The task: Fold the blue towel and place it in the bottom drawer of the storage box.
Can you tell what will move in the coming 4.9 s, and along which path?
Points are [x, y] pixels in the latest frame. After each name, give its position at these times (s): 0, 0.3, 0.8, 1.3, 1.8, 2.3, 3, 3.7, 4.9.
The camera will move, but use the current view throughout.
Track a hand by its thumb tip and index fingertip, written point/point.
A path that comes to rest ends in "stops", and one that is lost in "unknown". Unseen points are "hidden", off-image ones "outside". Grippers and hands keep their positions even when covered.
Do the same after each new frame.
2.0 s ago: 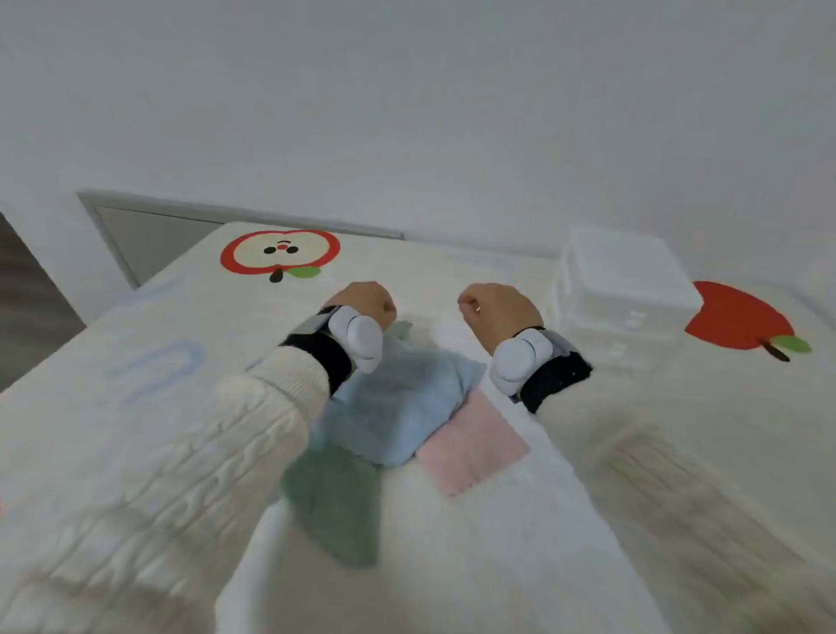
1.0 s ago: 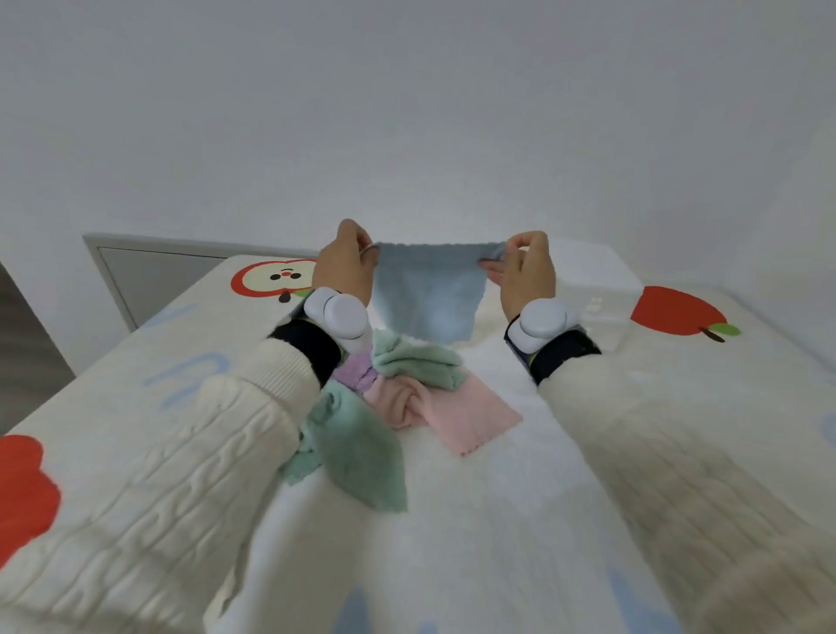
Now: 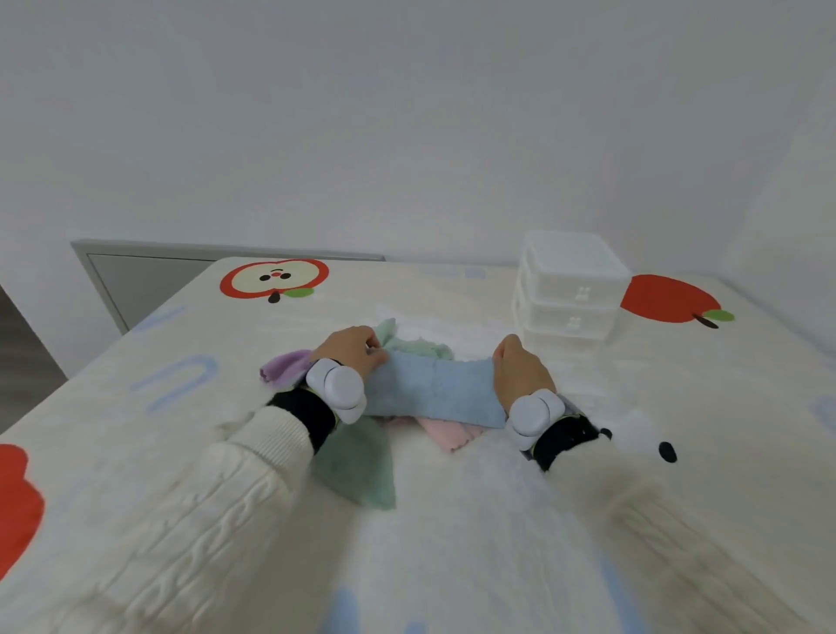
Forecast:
blue towel: [434, 388] [432, 387] [428, 388] [427, 386] [409, 381] [413, 383] [455, 384] [510, 341] [576, 378]
left hand: [381, 348]/[375, 351] [381, 356]/[362, 352] [384, 373]/[362, 388] [376, 353]/[363, 355] [390, 363]/[386, 344] [395, 380]/[396, 340] [477, 409]/[454, 364] [469, 313]/[473, 309] [532, 354]/[526, 357]
right hand: [509, 369]/[502, 362] [491, 363]/[494, 361] [484, 375]/[493, 385] [483, 364]/[491, 364] [435, 377]/[439, 360] [425, 405]/[429, 378] [474, 382]/[467, 367] [530, 328]/[522, 304] [557, 352]/[546, 353]

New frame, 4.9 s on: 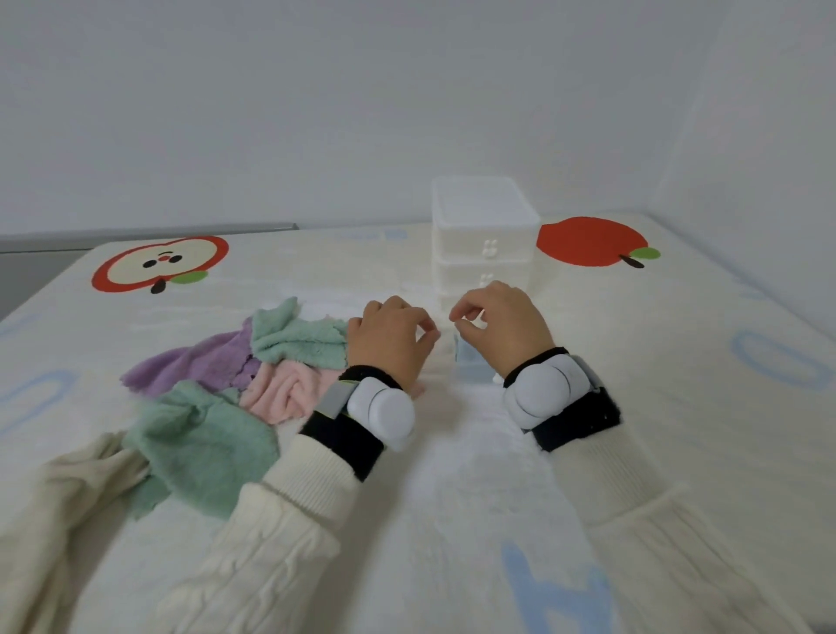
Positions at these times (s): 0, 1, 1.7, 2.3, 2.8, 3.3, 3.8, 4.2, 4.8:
green towel: [298, 337] [315, 314] [306, 336] [306, 350] [333, 305] [321, 289] [329, 342] [330, 345] [324, 346]
left hand: [433, 324]/[430, 327] [340, 298]/[308, 302] [299, 287]/[286, 296] [293, 337]/[293, 276] [278, 303]/[272, 273] [260, 265]/[262, 272] [277, 307]/[264, 308] [289, 332]/[290, 318] [315, 326]/[312, 298]
right hand: [459, 318]/[449, 320] [353, 275]/[353, 273] [363, 267]/[363, 269] [348, 324]/[352, 294] [404, 270]/[396, 256] [399, 262]/[400, 260] [389, 296]/[400, 290] [381, 315]/[390, 277] [335, 357]/[331, 334]

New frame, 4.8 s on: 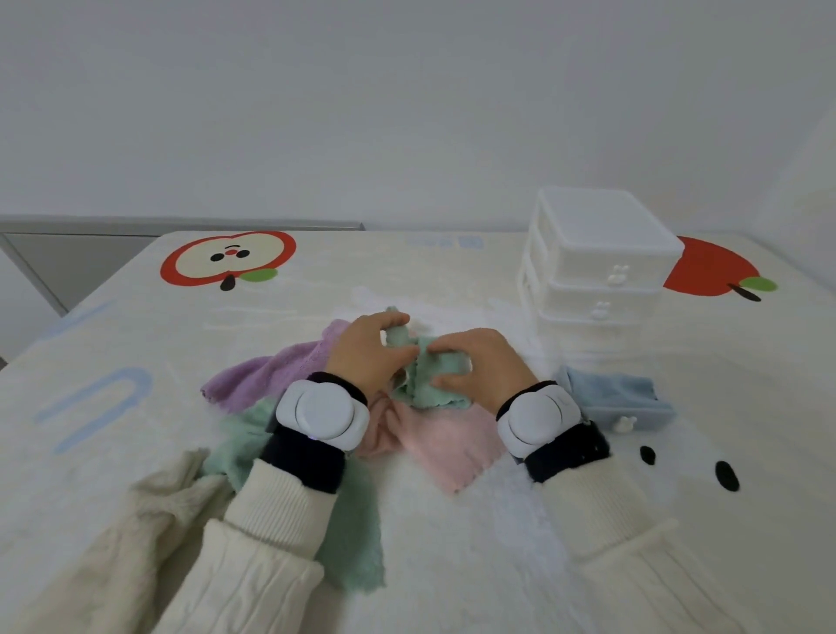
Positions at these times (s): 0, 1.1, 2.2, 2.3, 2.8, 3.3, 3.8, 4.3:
blue towel: [614, 395] [614, 395] [614, 395] [614, 395] [614, 395] [616, 397] [592, 337] [596, 332]
green towel: [426, 371] [453, 326] [603, 344] [599, 346] [588, 354] [603, 355] [589, 301] [584, 295]
translucent plastic drawer with bunny knob: [617, 407] [617, 407] [617, 407] [617, 407] [617, 407] [619, 406] [593, 338] [595, 334]
left hand: [413, 346]/[408, 313] [435, 324]/[437, 279] [583, 348]/[587, 341] [584, 342]/[586, 336] [577, 347]/[561, 345] [602, 414]/[573, 359] [559, 342]/[550, 320] [589, 315]/[586, 307]
right hand: [432, 383]/[425, 354] [501, 322]/[491, 291] [644, 343]/[631, 340] [644, 345]/[623, 340] [627, 355]/[614, 337] [647, 352]/[679, 383] [637, 325]/[652, 318] [626, 318]/[608, 309]

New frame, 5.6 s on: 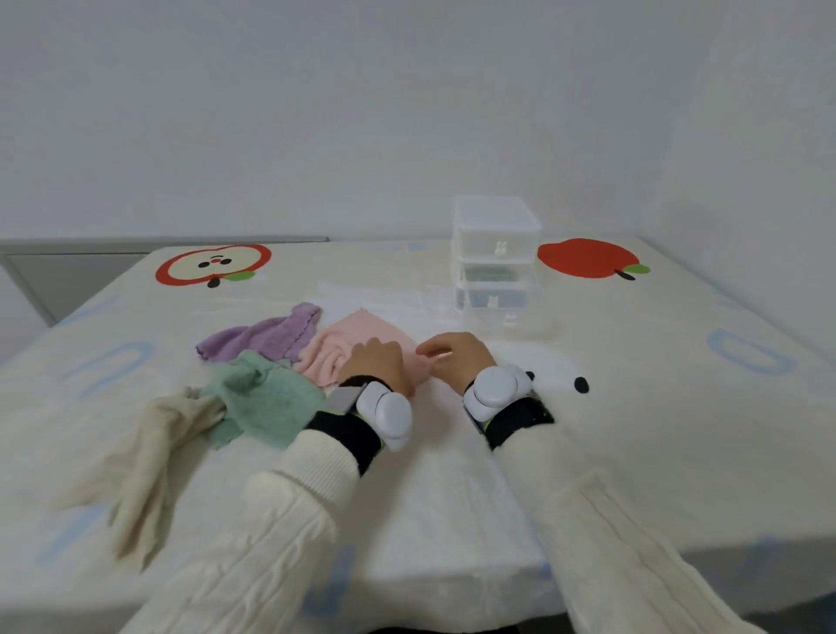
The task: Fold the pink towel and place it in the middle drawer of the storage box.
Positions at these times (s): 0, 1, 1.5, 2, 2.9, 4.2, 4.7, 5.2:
pink towel: [353, 344] [381, 300] [379, 327] [371, 351] [375, 343] [355, 336] [387, 329] [376, 297]
left hand: [410, 374]/[394, 361] [301, 264]/[318, 258] [323, 320]/[323, 327] [316, 341]/[303, 345] [328, 334]/[312, 320] [346, 306]/[328, 286] [400, 343]/[383, 307] [360, 303]/[360, 266]
right hand: [436, 366]/[415, 355] [452, 225]/[435, 230] [439, 295]/[441, 308] [441, 325]/[438, 338] [425, 323]/[452, 316] [358, 355]/[356, 345] [410, 345]/[401, 329] [397, 308]/[393, 283]

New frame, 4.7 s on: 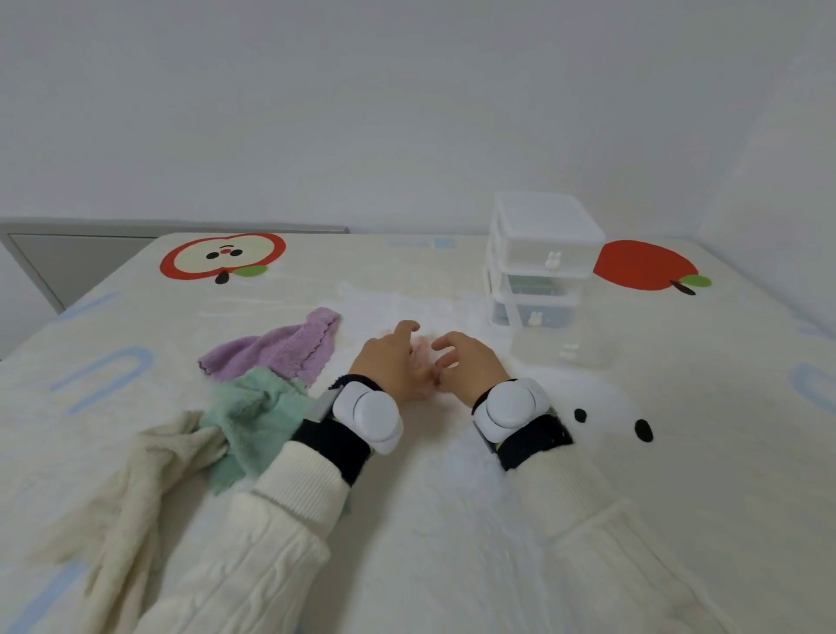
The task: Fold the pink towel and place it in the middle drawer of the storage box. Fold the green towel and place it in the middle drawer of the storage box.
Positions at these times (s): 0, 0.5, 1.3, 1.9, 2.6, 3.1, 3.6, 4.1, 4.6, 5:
pink towel: [422, 358] [413, 329] [575, 307] [568, 334] stops
green towel: [259, 418] [259, 418] [259, 418] [259, 418] [259, 418] [326, 457] [326, 373] [378, 311] [395, 334] [404, 395]
left hand: [434, 370]/[414, 323] [392, 326]/[393, 280] [556, 298]/[556, 294] [540, 299]/[542, 308] [349, 347]/[363, 343] [291, 387]/[287, 386] [283, 271]/[278, 273] [290, 231]/[290, 240] [327, 291]/[324, 298] [343, 365]/[339, 365]
right hand: [445, 372]/[434, 351] [436, 335]/[431, 303] [590, 296]/[597, 294] [593, 305]/[579, 313] [381, 367]/[370, 363] [314, 414]/[322, 419] [339, 374]/[353, 358] [454, 249]/[444, 250] [472, 288]/[471, 304] [476, 373]/[479, 380]

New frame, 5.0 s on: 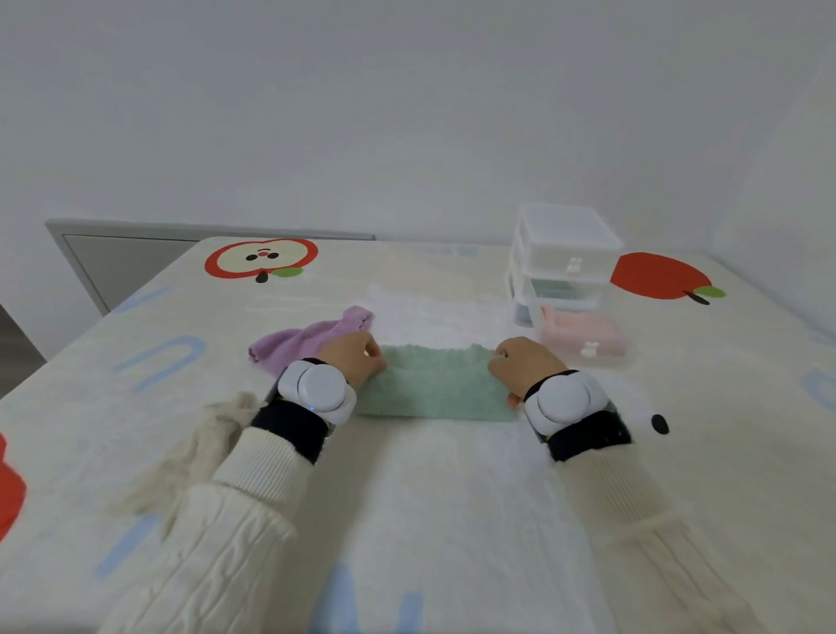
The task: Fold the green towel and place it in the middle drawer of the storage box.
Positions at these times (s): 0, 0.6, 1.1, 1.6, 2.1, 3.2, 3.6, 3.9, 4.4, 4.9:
green towel: [436, 383] [437, 373] [430, 371] [417, 371] [419, 370] [442, 362] [438, 330] [457, 312] [569, 275] [594, 286]
left hand: [380, 354]/[376, 355] [384, 340]/[372, 327] [390, 334]/[372, 329] [396, 347]/[401, 343] [402, 351]/[403, 316] [468, 395]/[455, 353] [425, 331]/[426, 316] [439, 296]/[451, 293] [529, 264]/[508, 260] [567, 289]/[575, 281]
right hand: [502, 366]/[505, 372] [486, 345]/[503, 349] [481, 350]/[494, 349] [443, 356]/[450, 337] [425, 387]/[429, 357] [467, 357]/[466, 334] [459, 354]/[470, 310] [481, 309]/[498, 277] [592, 273]/[593, 267] [617, 300]/[603, 280]

